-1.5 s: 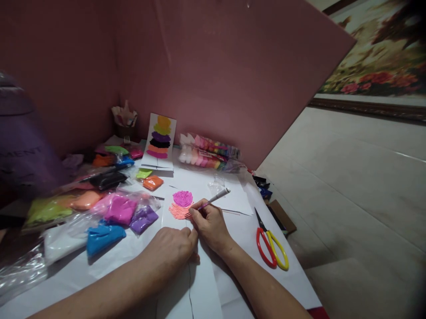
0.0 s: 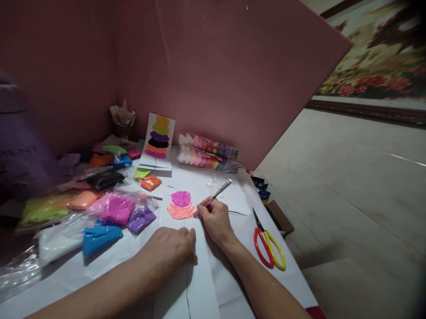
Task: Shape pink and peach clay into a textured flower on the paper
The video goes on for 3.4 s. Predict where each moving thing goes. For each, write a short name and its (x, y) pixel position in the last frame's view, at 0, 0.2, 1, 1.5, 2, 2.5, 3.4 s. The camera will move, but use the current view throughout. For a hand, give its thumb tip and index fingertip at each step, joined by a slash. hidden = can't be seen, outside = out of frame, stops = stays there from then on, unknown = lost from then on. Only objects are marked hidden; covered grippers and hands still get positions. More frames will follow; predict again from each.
right hand: (201, 205)/(200, 211) (203, 203)/(202, 209) (201, 201)/(199, 206) (201, 196)/(200, 200) (192, 200)/(190, 205) (190, 200)/(189, 204) (196, 198)/(193, 203)

